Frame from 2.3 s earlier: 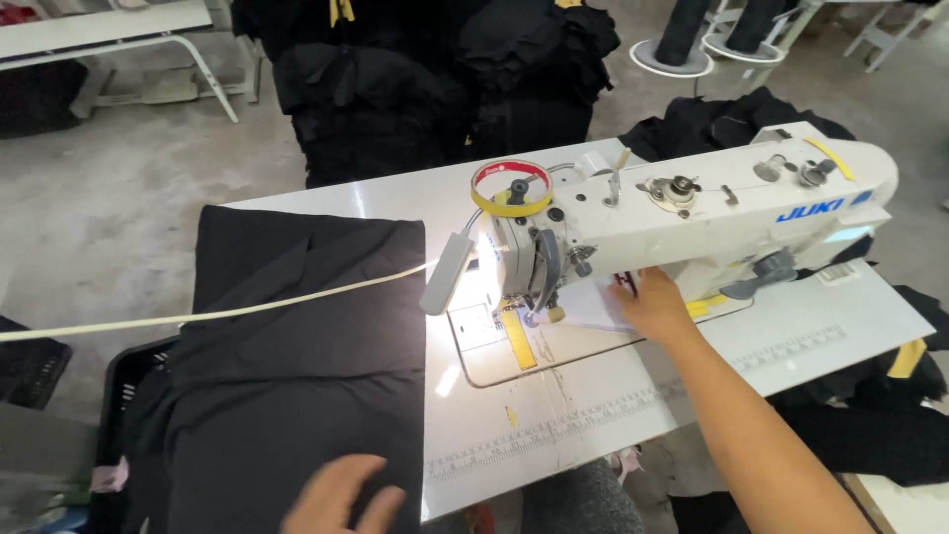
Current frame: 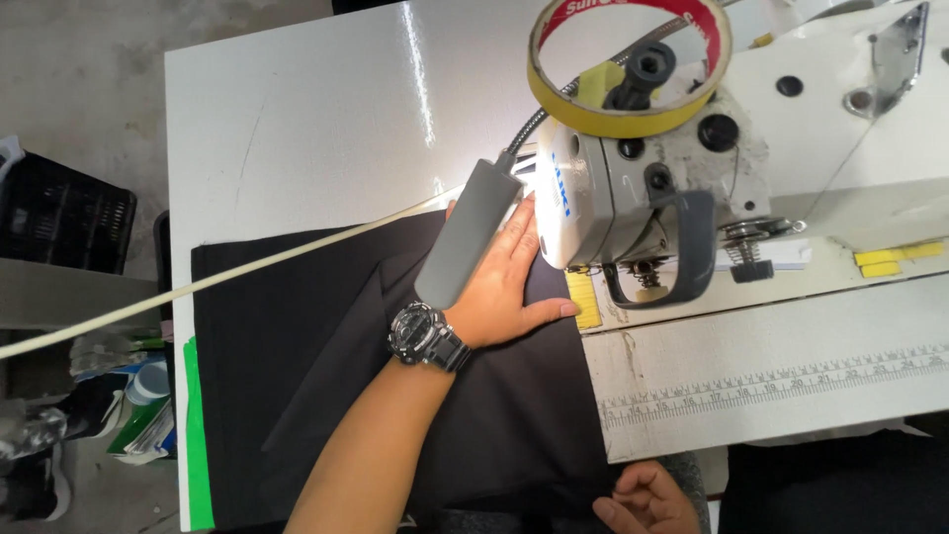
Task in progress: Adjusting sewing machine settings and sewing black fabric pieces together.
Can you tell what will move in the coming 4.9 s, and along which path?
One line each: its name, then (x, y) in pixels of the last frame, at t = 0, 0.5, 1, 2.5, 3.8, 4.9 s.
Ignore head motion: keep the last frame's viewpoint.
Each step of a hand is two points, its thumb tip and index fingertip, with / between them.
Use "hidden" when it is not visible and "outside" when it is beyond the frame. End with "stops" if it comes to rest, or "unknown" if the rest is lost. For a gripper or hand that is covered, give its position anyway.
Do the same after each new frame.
black fabric garment with seam: (408, 430) (411, 422) (415, 408) (407, 405) (406, 321) (411, 307)
left hand: (574, 307)/(539, 207) (576, 326)/(538, 217) (569, 322)/(533, 210) (554, 423)/(506, 324) (522, 273)/(489, 184) (277, 441)/(255, 428)

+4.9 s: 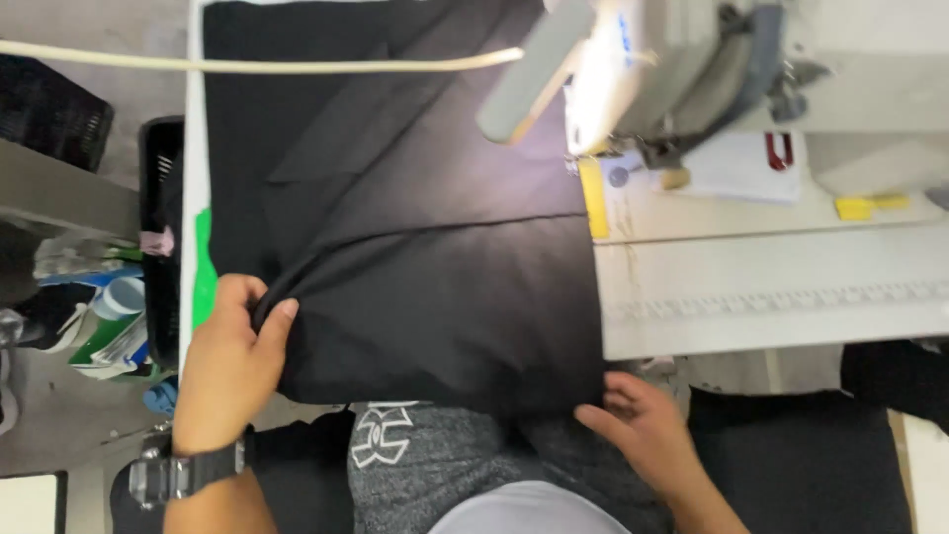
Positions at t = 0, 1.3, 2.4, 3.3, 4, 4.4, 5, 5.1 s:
black fabric garment with seam: (415, 223) (417, 241) (412, 192) (417, 121) (384, 117) (385, 108) (351, 82) (352, 73)
left hand: (287, 309)/(264, 298) (289, 303)/(260, 297) (288, 247)/(259, 241) (278, 129)/(242, 116) (554, 229)/(554, 197) (556, 225)/(549, 193) (531, 177)/(534, 145) (529, 175)/(540, 148)
right hand: (589, 420)/(594, 396) (583, 485)/(584, 477) (566, 430)/(589, 414) (573, 290)/(565, 267) (568, 254)/(563, 245) (576, 234)/(570, 229) (587, 263)/(596, 230) (591, 281)/(603, 248)

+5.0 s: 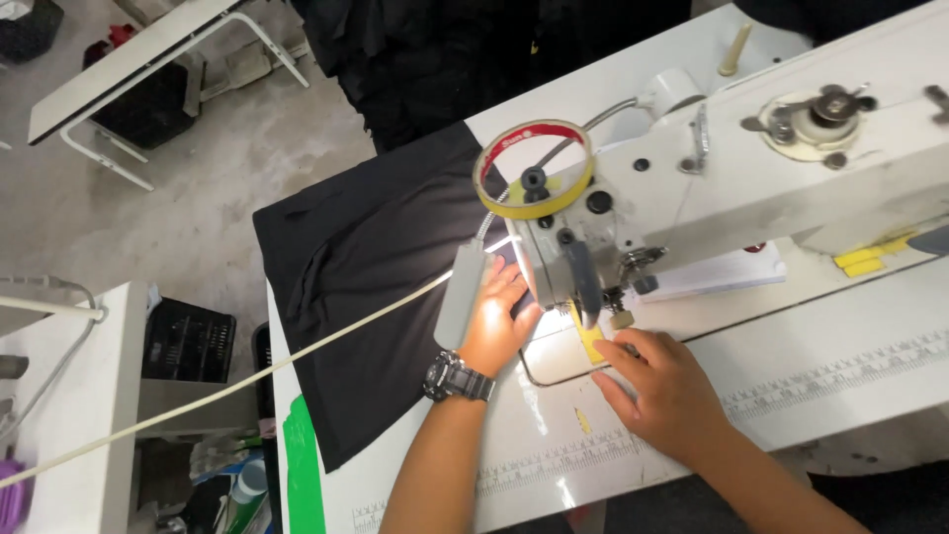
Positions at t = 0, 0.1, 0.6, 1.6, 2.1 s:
black fabric garment with seam: (378, 282) (377, 277) (377, 278) (371, 367) outside
left hand: (537, 306)/(532, 279) (533, 306)/(537, 281) (527, 291)/(526, 245) (518, 528)/(510, 469) outside
right hand: (601, 376)/(598, 345) (609, 392)/(611, 359) (610, 394)/(615, 367) (597, 470)/(592, 432) (588, 459)/(522, 441)

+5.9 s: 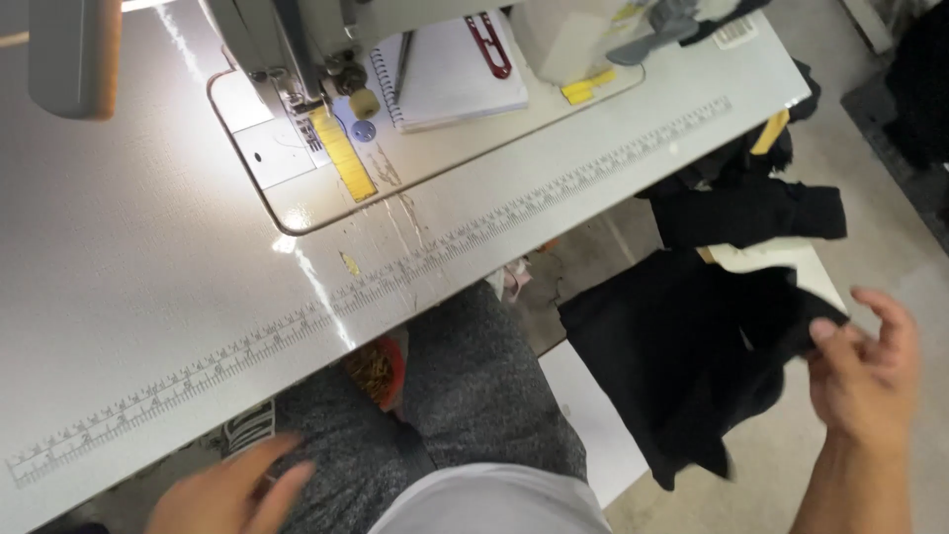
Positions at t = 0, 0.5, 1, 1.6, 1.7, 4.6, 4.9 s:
black fabric panel: (697, 349) (660, 428) (137, 435) (166, 310) (162, 309) outside outside
left hand: (303, 472)/(291, 454) (427, 393)/(423, 333) unknown

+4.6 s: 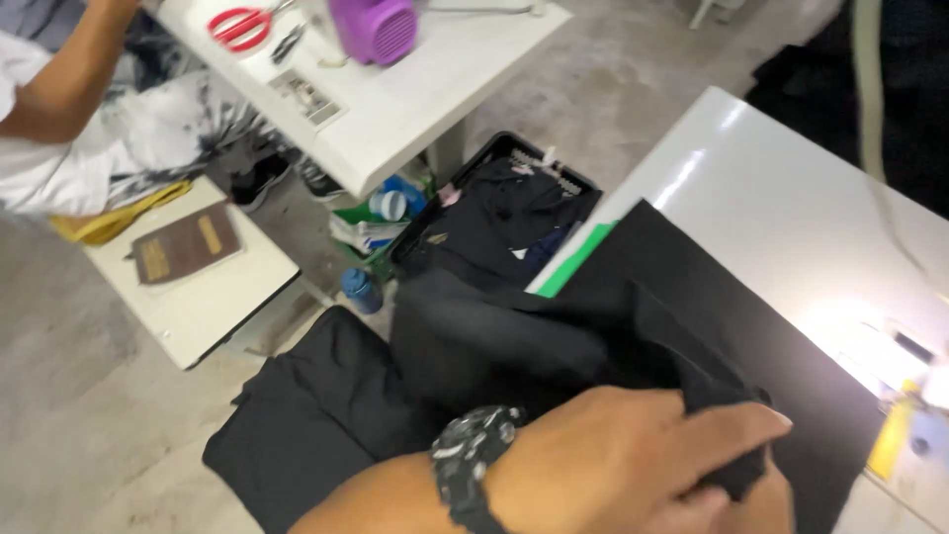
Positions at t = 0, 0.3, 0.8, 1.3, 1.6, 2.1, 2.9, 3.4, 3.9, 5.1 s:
black fabric garment piece: (549, 356) (699, 468) outside (684, 452) (642, 438) (655, 434) (650, 433) (680, 455) (693, 483) (698, 424)
left hand: (683, 476)/(764, 418) (705, 427)/(715, 407) outside (759, 324)/(742, 312) (671, 287)/(645, 267) (596, 276)/(581, 279) (781, 370)/(781, 347) (791, 354)/(776, 353) (779, 368)/(784, 360) (853, 385)/(845, 384)
right hand: outside/(652, 530) (908, 495)/(916, 454) outside outside outside outside outside outside outside outside

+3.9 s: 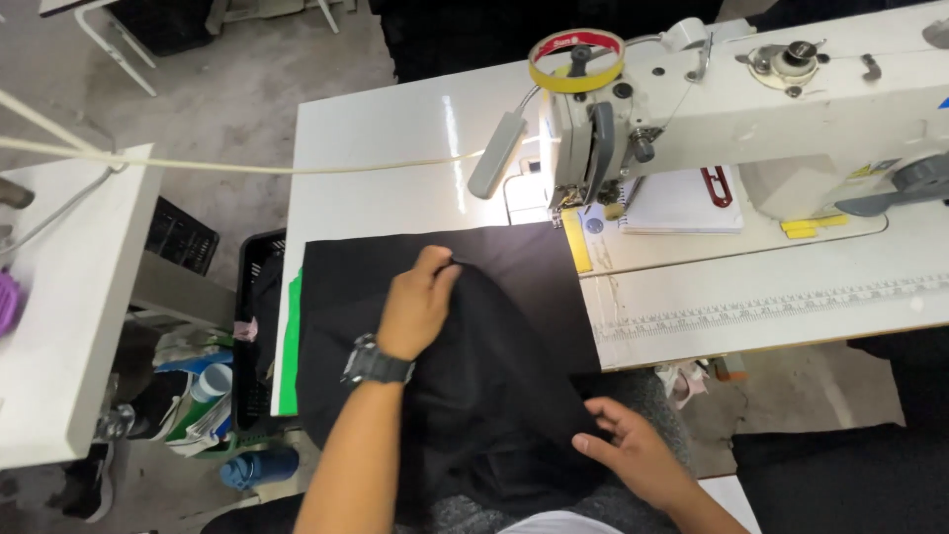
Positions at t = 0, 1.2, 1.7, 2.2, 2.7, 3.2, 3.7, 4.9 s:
black fabric panel: (356, 289) (356, 289) (356, 289) (356, 289) (356, 289) (356, 289) (356, 289) (341, 216)
black fabric garment piece: (497, 393) (482, 343) (483, 352) (484, 322) (464, 357) (459, 354) (473, 344) (462, 338)
left hand: (463, 270)/(460, 263) (533, 224)/(534, 226) (531, 237)/(529, 239) (531, 217)/(526, 225) (368, 311)/(343, 310) (320, 265)/(317, 271) (334, 268)/(328, 261) (335, 258)/(310, 255)
right hand: (576, 438)/(576, 409) (586, 418)/(593, 430) (592, 459)/(620, 465) unknown

